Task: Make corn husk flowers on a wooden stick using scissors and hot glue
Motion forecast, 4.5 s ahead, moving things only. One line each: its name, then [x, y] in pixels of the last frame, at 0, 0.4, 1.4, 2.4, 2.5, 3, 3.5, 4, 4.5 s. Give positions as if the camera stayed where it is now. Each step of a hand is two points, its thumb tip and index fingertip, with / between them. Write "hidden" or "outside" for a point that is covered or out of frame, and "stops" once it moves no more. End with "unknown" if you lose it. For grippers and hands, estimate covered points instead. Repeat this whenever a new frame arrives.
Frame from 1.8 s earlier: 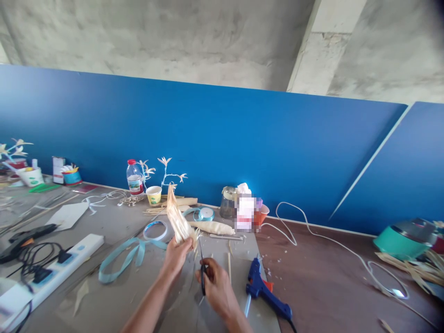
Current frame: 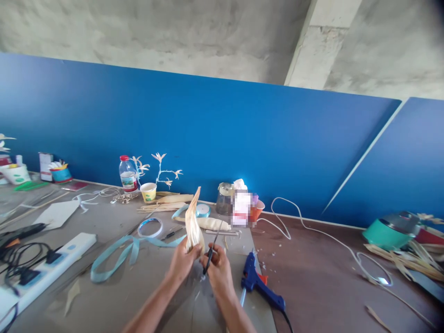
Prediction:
black-handled scissors: [210, 253] [217, 250] [233, 244] [216, 248] [217, 248] [214, 250] [233, 243] stops
large corn husk: [193, 224] [196, 225] hidden [172, 229] stops
long corn husk strip: hidden [206, 244] [229, 222] [188, 237] [189, 237] [205, 262] [224, 244] [224, 242] [225, 238]
left hand: [201, 245]/[199, 242] [205, 246]/[201, 253] unknown
right hand: [201, 254]/[209, 245] [213, 254]/[215, 248] [230, 248]/[232, 238] [209, 257]/[213, 245] [211, 255]/[214, 245] [206, 253]/[214, 240] [224, 241]/[234, 238] [229, 240]/[237, 239] [230, 240]/[231, 242]

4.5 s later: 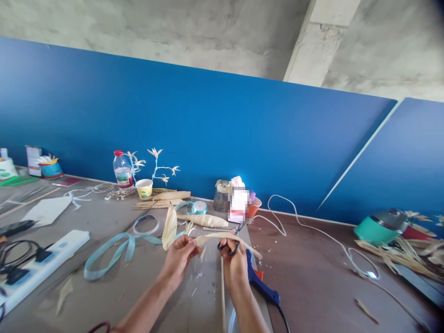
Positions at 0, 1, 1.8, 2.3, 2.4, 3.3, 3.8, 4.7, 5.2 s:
black-handled scissors: [232, 240] [199, 257] [200, 255] stops
long corn husk strip: [222, 235] [191, 226] [195, 220] [196, 226] [196, 226] [201, 227] [202, 222] [202, 220] [202, 218]
left hand: [199, 240]/[194, 246] [188, 236]/[184, 238] [193, 237]/[188, 241] [193, 237]/[189, 241] [193, 237]/[189, 241] stops
right hand: [227, 237]/[228, 238] [196, 264]/[194, 253] [197, 259]/[192, 254] [195, 261]/[192, 254] [195, 260]/[193, 252] [196, 255]/[193, 245] [193, 255]/[190, 243] stops

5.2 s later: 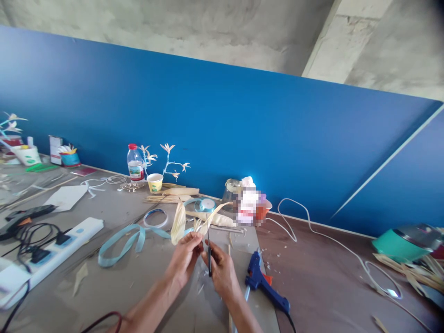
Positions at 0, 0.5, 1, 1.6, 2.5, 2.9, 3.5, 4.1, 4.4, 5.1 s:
black-handled scissors: [209, 251] [203, 253] [196, 257] [195, 264] [192, 266] [195, 267] [194, 266] [196, 265] [199, 266] [210, 251]
long corn husk strip: [212, 216] [230, 236] [206, 264] [195, 263] [189, 266] [192, 266] [190, 265] [192, 266] [197, 267] [193, 275]
left hand: [205, 236]/[201, 240] [198, 229]/[194, 231] [191, 223]/[188, 223] [189, 222]/[192, 218] [189, 221]/[193, 216] [190, 222]/[194, 216] [188, 220]/[192, 215] [191, 223]/[195, 217] [193, 225]/[197, 218] [191, 223]/[192, 220]
right hand: [203, 252]/[201, 238] [200, 257]/[197, 243] [195, 265]/[193, 253] [198, 269]/[188, 257] [197, 268]/[189, 261] [198, 270]/[189, 256] [196, 269]/[189, 258] [198, 267]/[189, 261] [199, 266]/[189, 255] [208, 253]/[206, 243]

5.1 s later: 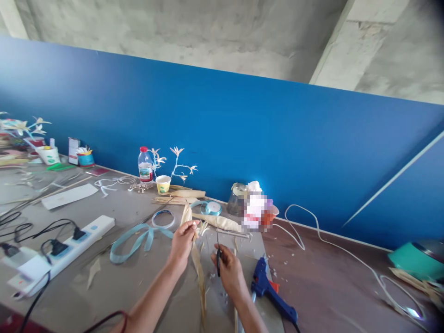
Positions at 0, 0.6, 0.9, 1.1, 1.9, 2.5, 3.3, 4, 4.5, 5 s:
black-handled scissors: [219, 253] [220, 255] [220, 248] [229, 247] stops
large corn husk: [186, 215] [186, 215] [186, 215] [186, 215] [186, 215] [186, 215] [186, 215] [186, 215] [177, 215] [163, 218]
long corn husk strip: [201, 276] [204, 290] stops
small corn husk piece: [196, 228] [190, 224] [201, 227] [204, 228] [227, 246] [229, 254] [231, 251] [240, 245] stops
left hand: [198, 224]/[199, 222] [194, 222]/[192, 222] [202, 227]/[200, 228] [207, 231]/[204, 233] [226, 249]/[220, 253] [226, 257]/[223, 262] [225, 252]/[221, 258] [202, 243]/[208, 244] [192, 238]/[193, 240] [212, 251]/[206, 254]
right hand: [214, 255]/[213, 246] [218, 266]/[216, 242] [215, 264]/[214, 242] [217, 255]/[214, 242] [230, 242]/[228, 249] [232, 245]/[235, 255] [232, 246]/[233, 254] [244, 240]/[243, 248] stops

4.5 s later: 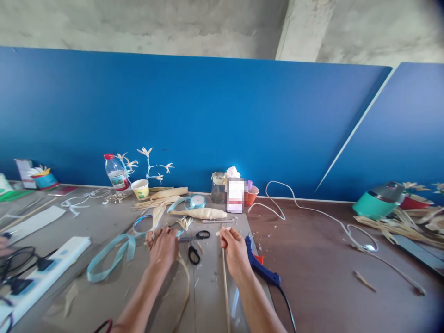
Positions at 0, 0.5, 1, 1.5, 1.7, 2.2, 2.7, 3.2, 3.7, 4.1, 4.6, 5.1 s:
large corn husk: [157, 218] [143, 225] [143, 225] [143, 225] [143, 225] [143, 225] [143, 225] [143, 225] [143, 225] [140, 229] [132, 235] [109, 245]
small corn husk piece: [219, 233] [219, 233] [217, 235] [218, 234] [217, 234] [217, 234] [204, 246] [203, 251] [203, 252] [200, 253] [201, 257] [200, 251]
left hand: [176, 237]/[178, 238] [197, 244]/[192, 248] [198, 249]/[203, 252] [196, 252]/[198, 256] [188, 244]/[194, 244] [197, 250]/[201, 245] [186, 237]/[191, 235] [172, 239]/[178, 237] [171, 237]/[176, 239] [164, 237]/[170, 237] [158, 229]/[164, 228] [184, 232]/[189, 232]
right hand: [222, 228]/[223, 236] [222, 228]/[223, 235] [220, 228]/[222, 237] [221, 228]/[222, 237] [221, 227]/[222, 237] [220, 229]/[221, 238] [204, 239]/[204, 248] [204, 245]/[203, 251] [205, 245]/[204, 252] [203, 251]/[200, 260] [204, 250]/[200, 258] [203, 245]/[200, 253]

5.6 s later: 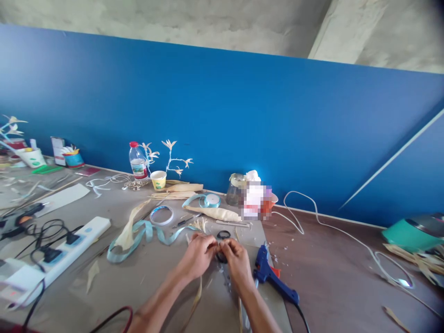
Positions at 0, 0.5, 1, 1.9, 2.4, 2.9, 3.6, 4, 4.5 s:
small corn husk piece: [219, 248] [232, 248] [225, 253] [212, 263] [212, 263] [212, 263] [212, 263] [212, 263] hidden
left hand: [218, 243]/[216, 254] [210, 235]/[212, 242] [189, 222]/[194, 221] [192, 223]/[197, 223] [211, 234]/[210, 237] [208, 230]/[207, 236] [210, 230]/[208, 235] [210, 230]/[209, 236] [214, 234]/[207, 238]
right hand: [222, 241]/[220, 250] [234, 235]/[231, 248] [212, 254]/[207, 248] [239, 231]/[236, 231] [211, 237]/[211, 245] [217, 238]/[213, 247] [219, 237]/[215, 246] [219, 241]/[214, 247] [213, 243]/[210, 250]

